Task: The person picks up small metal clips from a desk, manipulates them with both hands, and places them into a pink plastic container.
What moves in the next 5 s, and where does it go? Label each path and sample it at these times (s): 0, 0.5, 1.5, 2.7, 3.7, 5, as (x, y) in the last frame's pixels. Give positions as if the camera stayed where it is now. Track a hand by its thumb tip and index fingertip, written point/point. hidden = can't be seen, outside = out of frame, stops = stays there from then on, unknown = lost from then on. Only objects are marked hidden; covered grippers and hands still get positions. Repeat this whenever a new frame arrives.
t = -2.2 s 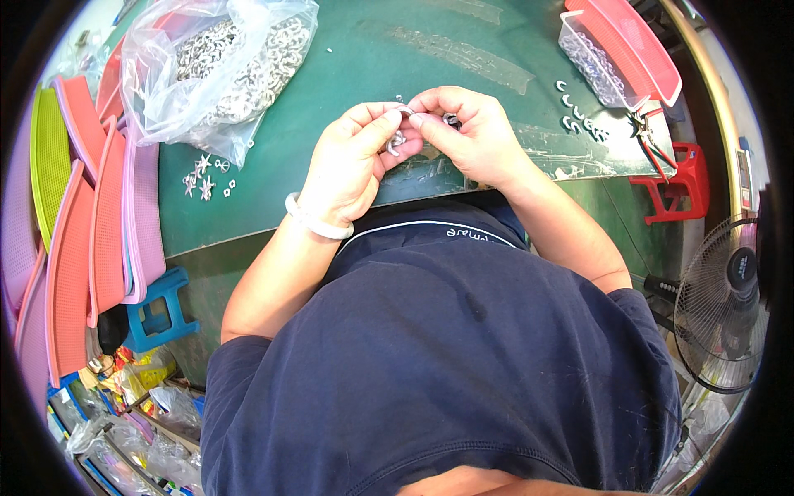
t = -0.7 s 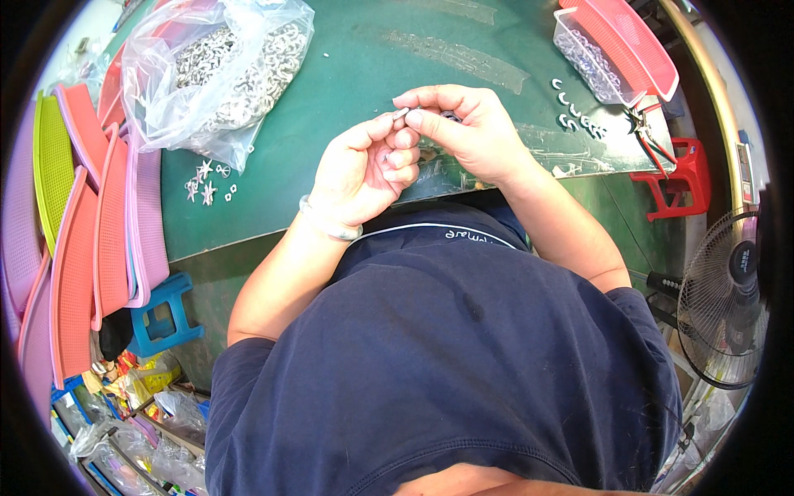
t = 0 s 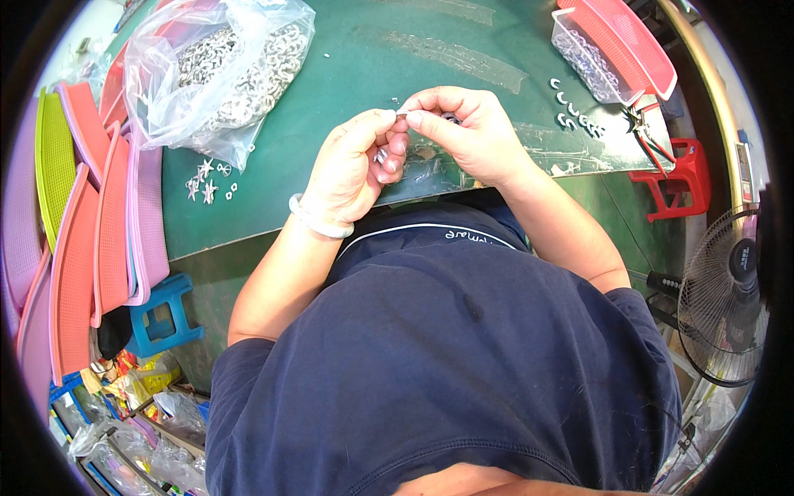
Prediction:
C-shaped metal clip: (402, 113) (402, 117) (406, 115) (411, 129) (406, 126) hidden
few small metal clips: (381, 156) hidden hidden hidden hidden (385, 135)
left hand: (385, 114)/(398, 128) (393, 120)/(397, 130) (403, 132)/(405, 126) (405, 145)/(408, 140) (395, 133)/(402, 137) (349, 97)/(393, 87)
right hand: (413, 117)/(403, 118) (411, 118)/(402, 116) (419, 115)/(409, 119) (419, 123)/(414, 130) (415, 128)/(405, 124) (414, 140)/(399, 119)

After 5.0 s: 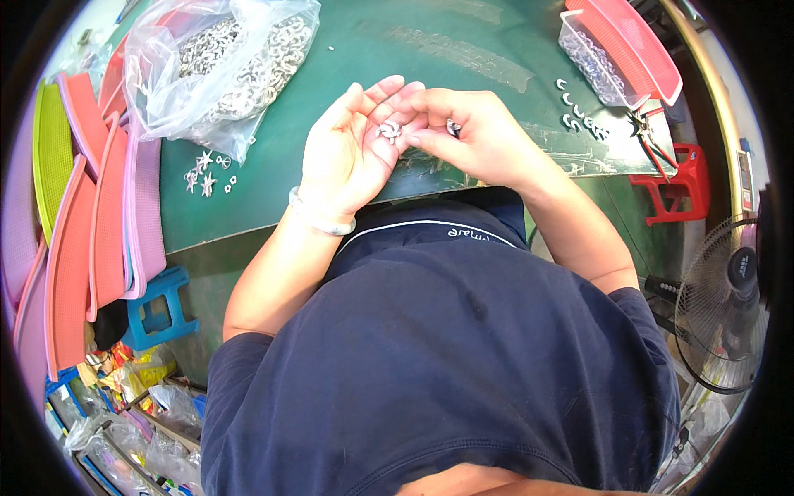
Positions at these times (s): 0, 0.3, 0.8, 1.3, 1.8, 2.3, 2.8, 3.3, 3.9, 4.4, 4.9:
bunch of small metal clips: (453, 128) (438, 132) (442, 123) (447, 112) (450, 123) (452, 133) (453, 95) (432, 121) (454, 107) (463, 113) (495, 83)
few small metal clips: (390, 130) (385, 134) (383, 133) (384, 133) (399, 116) (416, 98) hidden hidden hidden hidden hidden
left hand: (354, 90)/(399, 81) (373, 105)/(397, 86) (371, 97)/(408, 92) (351, 84)/(401, 82) (343, 81)/(391, 76) (411, 122)/(412, 112) (428, 164)/(432, 151) (414, 184)/(419, 172) (404, 108)/(413, 117) (407, 110)/(413, 107) (373, 91)/(374, 83)
right hand: (419, 136)/(404, 115) (403, 140)/(387, 123) (397, 143)/(387, 130) (438, 89)/(426, 92) (390, 117)/(387, 122) (430, 87)/(420, 98) (464, 68)/(452, 79) (409, 142)/(394, 135) (426, 118)/(422, 113) (428, 122)/(418, 99) (502, 62)/(488, 67)

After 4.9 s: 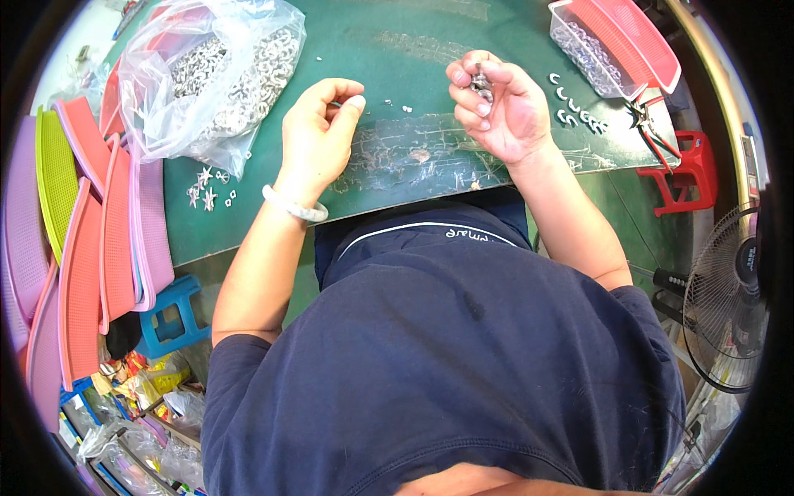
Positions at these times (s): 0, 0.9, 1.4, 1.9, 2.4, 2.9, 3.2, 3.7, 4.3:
bunch of small metal clips: (480, 84) (327, 120) hidden hidden hidden hidden hidden hidden hidden
left hand: (360, 100)/(361, 92) (297, 91)/(325, 83) (160, 51)/(164, 41) (311, 81)/(311, 66) (316, 63)/(317, 67) (379, 31)/(382, 29) (571, 2)/(572, 2) (526, 64)/(531, 58) (548, 107)/(552, 101)
right hand: (486, 62)/(472, 69) (349, 80)/(338, 67) (416, 110)/(397, 101) (412, 104)/(405, 101) (430, 96)/(425, 92) (627, 41)/(626, 39) (641, 63)/(638, 58) (608, 132)/(605, 121) (604, 132)/(604, 130)

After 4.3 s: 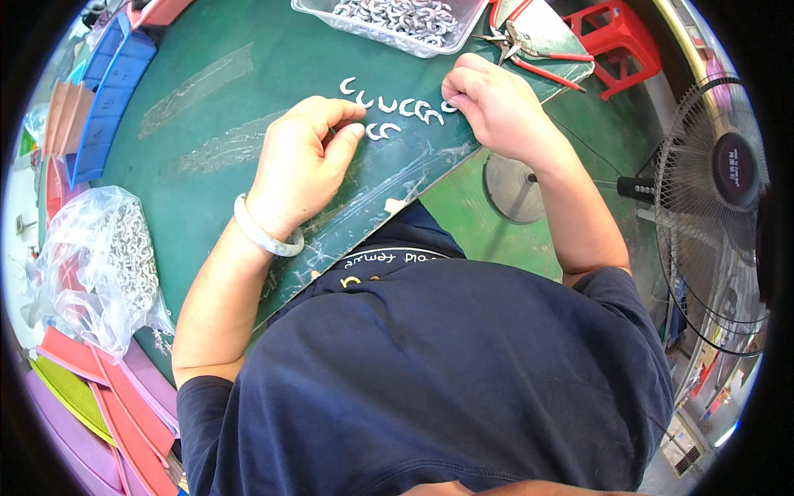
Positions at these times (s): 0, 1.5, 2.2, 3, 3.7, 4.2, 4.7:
C-shaped metal clip: (421, 110) (421, 110) (421, 110) (416, 114) (394, 126) (394, 123) hidden
C-shaped metal clip: (448, 107) (381, 141) (392, 161) (390, 163) hidden hidden hidden
left hand: (354, 130)/(359, 115) (370, 137)/(372, 137) (381, 124)/(409, 131) (390, 139)/(403, 130) (393, 133)/(394, 128) (385, 131)/(387, 120) (343, 128)/(354, 109)
right hand: (457, 98)/(456, 94) (449, 123)/(452, 109) (436, 125)/(441, 119) (427, 112)/(427, 106) (406, 120)/(397, 92) (408, 118)/(399, 84) (420, 88)/(417, 73)

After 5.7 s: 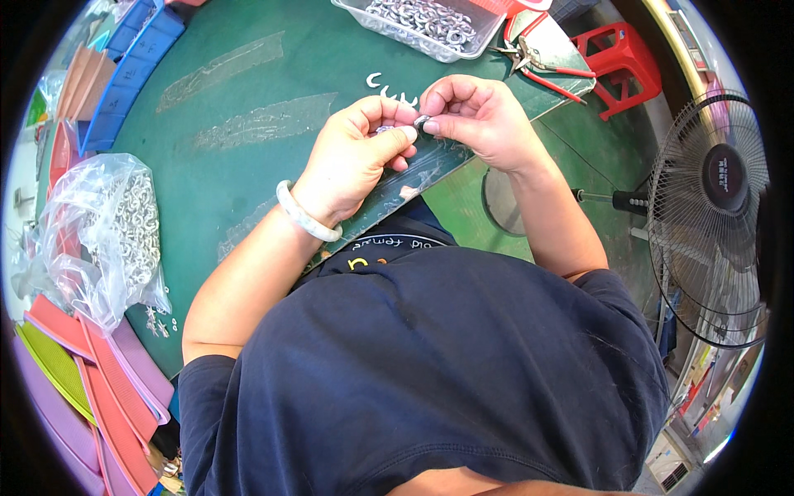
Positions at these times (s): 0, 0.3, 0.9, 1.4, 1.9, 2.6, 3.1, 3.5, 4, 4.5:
C-shaped metal clip: (422, 120) (418, 121) (411, 115) (406, 115) (405, 115) hidden hidden hidden hidden hidden
left hand: (412, 130)/(416, 118) (417, 134)/(417, 123) (409, 123)/(410, 111) (404, 118)/(406, 106) (399, 118)/(403, 105) (371, 117)/(379, 106) (396, 118)/(399, 107) (402, 116)/(406, 108) (360, 104)/(363, 98) (369, 110)/(370, 98)
right hand: (427, 125)/(428, 114) (424, 124)/(422, 108) (417, 122)/(421, 112) (413, 125)/(418, 116) (412, 122)/(417, 114) (423, 105)/(418, 102) (417, 106)/(414, 105) (421, 107)/(415, 106) (409, 71)/(409, 63) (389, 95)/(387, 91)

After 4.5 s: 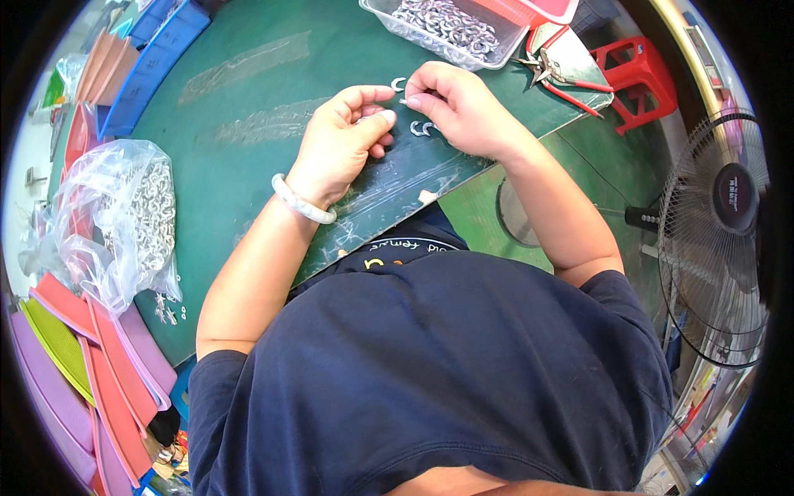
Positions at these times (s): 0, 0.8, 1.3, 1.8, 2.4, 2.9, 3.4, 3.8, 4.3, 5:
C-shaped metal clip: (406, 102) (404, 106) (434, 49) hidden hidden hidden hidden hidden hidden hidden
C-shaped metal clip: (428, 128) (428, 128) (428, 128) (428, 128) (428, 128) (428, 128) (428, 128) (430, 130) (418, 129) (380, 137)
left hand: (392, 113)/(394, 101) (401, 107)/(405, 98) (387, 102)/(395, 91) (366, 105)/(374, 95) (387, 102)/(389, 96) (390, 107)/(392, 101) (412, 16)/(409, 12) (397, 117)/(402, 111) (412, 143)/(411, 137) (374, 131)/(374, 133)
right hand: (413, 100)/(411, 96) (415, 113)/(416, 106) (444, 65)/(446, 55) (402, 91)/(406, 84) (399, 90)/(385, 91) (428, 110)/(418, 95) (438, 131)/(427, 113) (436, 131)/(438, 123) (426, 129)/(424, 109) (427, 129)/(425, 119)

